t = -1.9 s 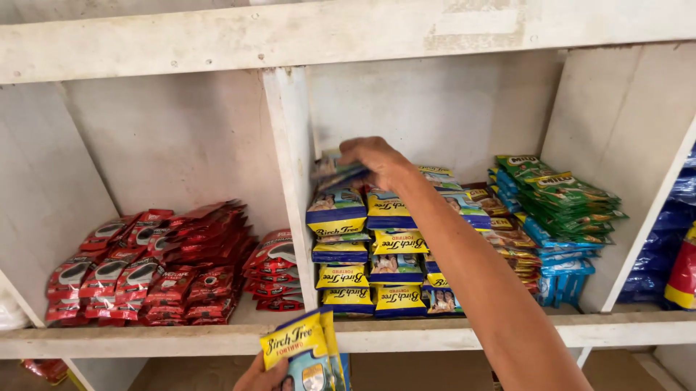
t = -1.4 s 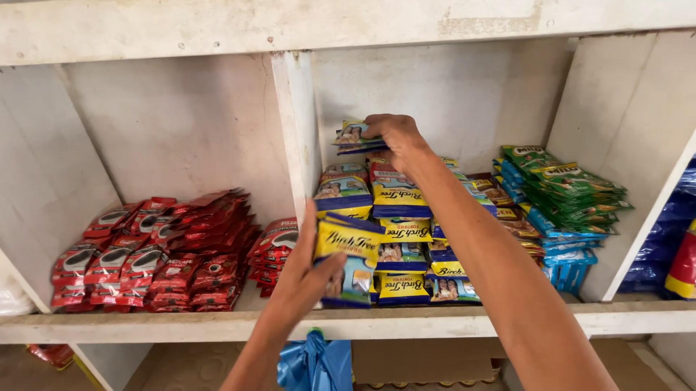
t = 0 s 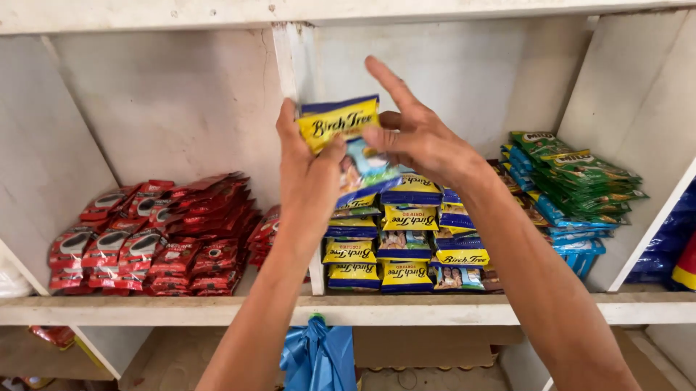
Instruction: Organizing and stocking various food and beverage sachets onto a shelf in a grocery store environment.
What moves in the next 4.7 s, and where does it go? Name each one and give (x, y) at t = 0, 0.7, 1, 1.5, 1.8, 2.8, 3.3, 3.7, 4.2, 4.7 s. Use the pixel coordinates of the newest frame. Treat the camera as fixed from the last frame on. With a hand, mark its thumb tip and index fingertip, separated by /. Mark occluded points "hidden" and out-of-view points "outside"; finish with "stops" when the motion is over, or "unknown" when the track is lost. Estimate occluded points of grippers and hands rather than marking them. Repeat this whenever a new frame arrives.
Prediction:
small stack of Birch Tree sachets: (348, 150) (351, 119) (354, 136) (353, 131) (349, 128) (339, 125) (339, 125) hidden hidden hidden
left hand: (338, 139)/(290, 103) (326, 164)/(275, 128) (314, 181)/(274, 145) (359, 204)/(356, 176) (368, 215)/(360, 178) (357, 228)/(355, 186) (284, 356)/(278, 312) outside outside outside
right hand: (366, 128)/(364, 77) (358, 111)/(358, 92) (349, 111)/(357, 113) (360, 146)/(353, 125) (357, 136)/(354, 117) (354, 116)/(351, 106) (374, 106)/(363, 108) unknown

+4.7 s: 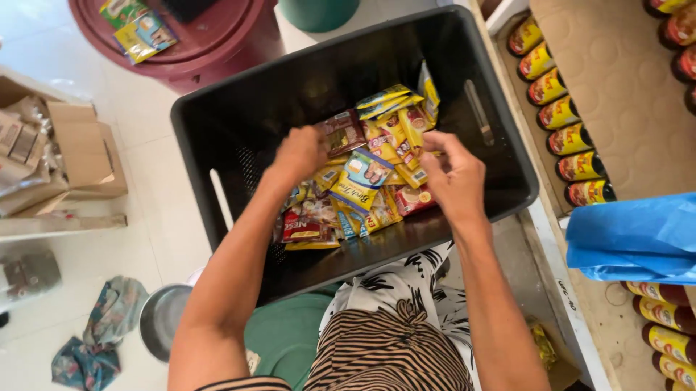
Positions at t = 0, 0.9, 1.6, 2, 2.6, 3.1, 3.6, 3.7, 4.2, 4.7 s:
bunch of yellow Birch Tree sachets: (361, 179) (388, 170) (477, 131) (473, 135) (397, 154) (455, 143) (448, 156) (445, 161) (436, 156) (494, 159)
yellow and blue Birch Tree sachet: (383, 100) (383, 100) (383, 100) (383, 100) (378, 104) (385, 119) (431, 136) (433, 143) (461, 149) hidden
yellow and blue Birch Tree sachet: hidden hidden hidden hidden hidden hidden (404, 108) (404, 108) (404, 108) (388, 113)
left hand: (320, 148)/(318, 144) (378, 165)/(386, 154) (337, 126)/(334, 115) (363, 130)/(362, 92) (348, 110)/(344, 113) (357, 131)/(359, 103) (390, 155)/(383, 146) (394, 159)/(388, 151) (424, 180)/(410, 126) (371, 132)/(372, 105)
right hand: (427, 153)/(428, 133) (387, 180)/(390, 140) (477, 130)/(498, 127) (474, 135)/(493, 134) (397, 158)/(414, 148) (457, 139)/(470, 139) (451, 142)/(447, 130) (450, 145)/(444, 132) (424, 161)/(442, 133) (482, 158)/(518, 150)

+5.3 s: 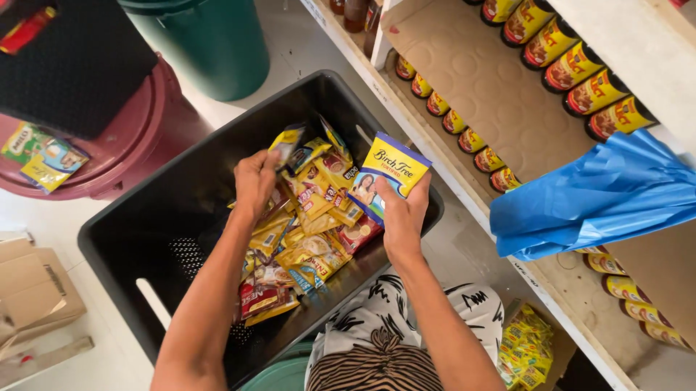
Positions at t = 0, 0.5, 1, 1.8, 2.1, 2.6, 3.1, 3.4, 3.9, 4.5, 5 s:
bunch of yellow Birch Tree sachets: (388, 177) (373, 178) (380, 183) (413, 173) (406, 171) (385, 176) (374, 189) (350, 187) (342, 158) (363, 174) (378, 190)
yellow and blue Birch Tree sachet: (286, 143) (361, 183) (324, 180) hidden hidden hidden hidden hidden hidden hidden hidden
yellow and blue Birch Tree sachet: (310, 153) (310, 153) (310, 153) (310, 153) (317, 152) (333, 153) (349, 193) (332, 195) hidden hidden hidden
left hand: (278, 154)/(279, 161) (368, 216)/(370, 185) (320, 181)/(314, 164) (339, 120)/(334, 114) (323, 165)/(316, 151) (327, 158)/(336, 162) (361, 198)/(329, 146) (337, 194)/(334, 155) (336, 169)/(341, 147) (380, 195)/(363, 154) (402, 214)/(363, 159)
right hand: (380, 179)/(402, 157) (380, 190)/(391, 160) (374, 185)/(384, 162) (404, 177)/(432, 161) (400, 177)/(429, 160) (377, 183)/(404, 159) (378, 192)/(379, 163) (380, 175)/(379, 153) (422, 189)/(416, 149) (461, 181)/(416, 149) (426, 172)/(405, 170)

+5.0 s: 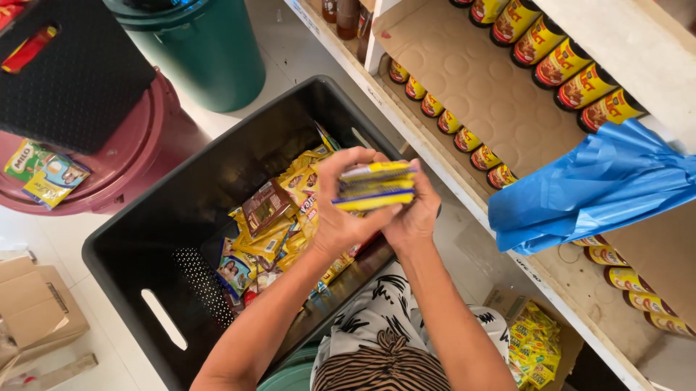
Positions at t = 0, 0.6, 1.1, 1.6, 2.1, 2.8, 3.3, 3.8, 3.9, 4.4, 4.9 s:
bunch of yellow Birch Tree sachets: (374, 185) (357, 178) (337, 170) (323, 167) (328, 161) (435, 169) (431, 166) (412, 161) (410, 163) (380, 171) (389, 164)
yellow and blue Birch Tree sachet: (326, 137) (326, 137) (326, 137) (326, 137) (326, 137) (326, 137) (319, 149) (312, 166) (315, 173) (314, 176) (323, 168)
left hand: (398, 206)/(355, 153) (383, 195)/(359, 158) (320, 163)/(330, 151) (269, 148)/(313, 133) (309, 143)/(320, 128) (319, 96)/(320, 116) (317, 154)/(313, 140) (326, 174)/(314, 152) (326, 179)/(318, 154) (335, 166)/(331, 162) (322, 179)/(305, 163)
right hand: (421, 165)/(400, 164) (413, 166)/(391, 160) (353, 193)/(370, 153) (336, 213)/(354, 178) (348, 212)/(372, 158) (407, 183)/(427, 161) (405, 179)/(430, 159) (390, 178)/(403, 159) (389, 180)/(400, 160) (363, 195)/(369, 168) (375, 183)/(382, 162)

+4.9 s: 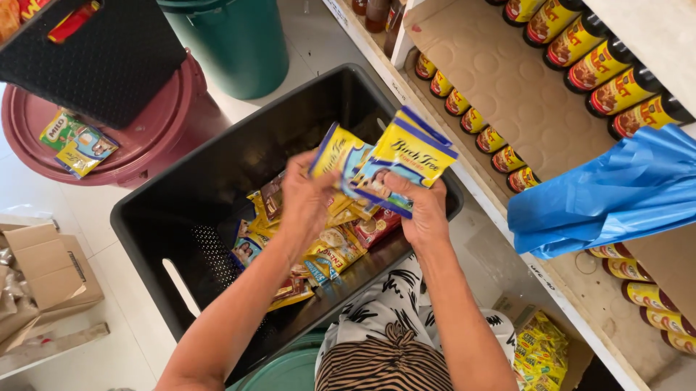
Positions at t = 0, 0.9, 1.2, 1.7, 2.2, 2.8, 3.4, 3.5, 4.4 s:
bunch of yellow Birch Tree sachets: (405, 163) (397, 162) (393, 164) (399, 161) (404, 153) (401, 152) (371, 178) (371, 178) (404, 155)
yellow and blue Birch Tree sachet: (343, 157) (361, 151) hidden hidden hidden hidden hidden hidden hidden
yellow and blue Birch Tree sachet: hidden (243, 252) (243, 252) (243, 252) (250, 257) (289, 187) (308, 190) (314, 193) (340, 161)
yellow and blue Birch Tree sachet: hidden hidden hidden hidden hidden (214, 232) (214, 232) (214, 232) (256, 229)
brown sachet: (272, 197) (269, 177) (269, 172) (255, 174) (244, 188) stops
left hand: (336, 173)/(320, 155) (306, 211)/(312, 176) (265, 211)/(273, 187) (256, 191)/(237, 187) (260, 249)/(253, 235) (287, 189)/(290, 167) (294, 155)/(325, 157) (302, 158)/(335, 160) (253, 219)/(243, 188)
right hand: (389, 181)/(398, 160) (379, 183)/(388, 158) (375, 185)/(385, 160) (378, 179)/(392, 156) (385, 171)/(401, 148) (382, 170)/(396, 148) (366, 199)/(365, 163) (365, 198)/(362, 165) (403, 168)/(402, 144)

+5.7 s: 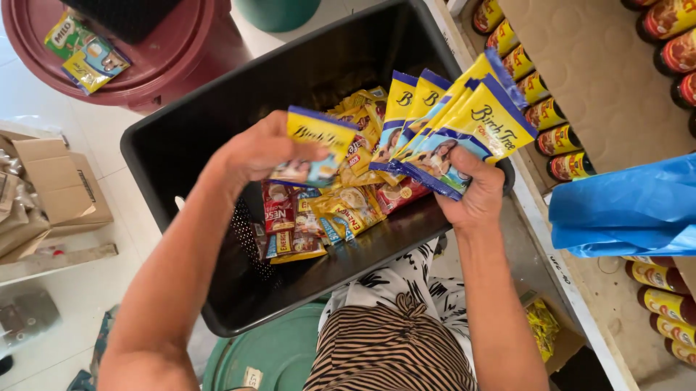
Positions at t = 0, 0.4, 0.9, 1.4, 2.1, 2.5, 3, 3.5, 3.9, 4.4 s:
bunch of yellow Birch Tree sachets: (461, 128) (451, 124) (472, 118) (466, 117) (464, 117) (469, 119) (472, 120) (462, 118) (467, 113) (528, 126)
yellow and blue Birch Tree sachet: (313, 149) (372, 120) (385, 121) hidden hidden hidden hidden hidden hidden hidden
yellow and blue Birch Tree sachet: hidden hidden hidden hidden hidden (327, 102) (345, 168) (349, 129) (385, 109) (456, 104)
brown sachet: (274, 143) (274, 143) (274, 143) (310, 142) (274, 114) hidden hidden hidden hidden hidden
left hand: (322, 162)/(323, 159) (393, 58)/(434, 93) (278, 75)/(272, 87) (297, 96)/(303, 112) (300, 141)/(298, 142) (323, 131)/(322, 115) (345, 159)/(323, 134) (351, 118)/(352, 113) (404, 82)/(415, 90) (401, 168)/(420, 146)
right hand: (455, 153)/(456, 118) (442, 155)/(446, 115) (485, 151)/(471, 114) (474, 147)/(463, 111) (470, 151)/(461, 113) (476, 148)/(466, 113) (475, 147)/(465, 104) (470, 146)/(462, 120) (463, 152)/(468, 104) (558, 162)/(537, 111)

